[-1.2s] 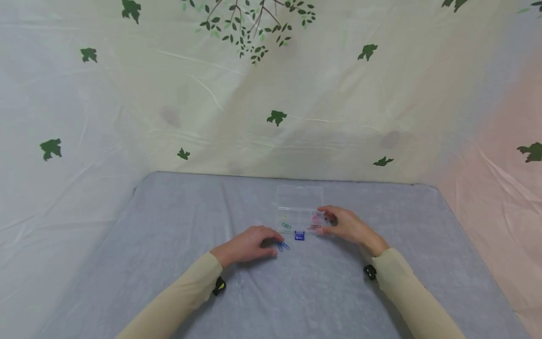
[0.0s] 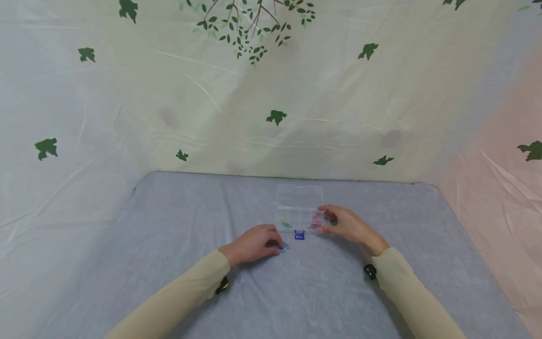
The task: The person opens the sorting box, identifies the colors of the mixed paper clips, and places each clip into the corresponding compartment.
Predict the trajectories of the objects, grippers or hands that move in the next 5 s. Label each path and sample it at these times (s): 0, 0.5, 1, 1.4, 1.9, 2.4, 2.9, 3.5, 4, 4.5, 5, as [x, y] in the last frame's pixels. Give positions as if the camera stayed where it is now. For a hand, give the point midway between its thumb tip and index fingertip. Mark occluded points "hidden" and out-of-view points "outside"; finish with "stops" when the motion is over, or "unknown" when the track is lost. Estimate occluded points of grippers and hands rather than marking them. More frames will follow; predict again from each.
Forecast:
blue paper clip: [281, 250] [279, 242] [281, 226] [289, 218] [294, 211] stops
left hand: [282, 251] [280, 245] [284, 227] [291, 217] [297, 210] [296, 211] [292, 209] [281, 215] stops
right hand: [319, 219] [319, 219] [319, 219] [319, 219] [318, 219] [318, 219] [319, 219] [318, 219] [321, 212] [298, 228] [285, 238]

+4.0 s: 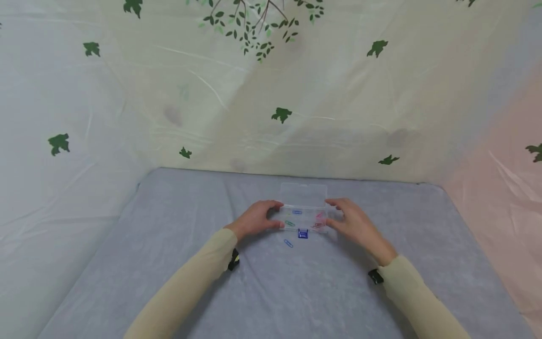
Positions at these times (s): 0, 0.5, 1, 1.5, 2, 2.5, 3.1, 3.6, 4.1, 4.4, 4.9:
blue paper clip: [289, 243] [289, 243] [289, 243] [287, 242] [287, 243] [287, 248] [295, 240] [300, 226] [300, 216] [299, 212] [298, 211]
right hand: [325, 211] [303, 228] [290, 238] [288, 244] [288, 246] [289, 248] [296, 239] [303, 226] [302, 214] stops

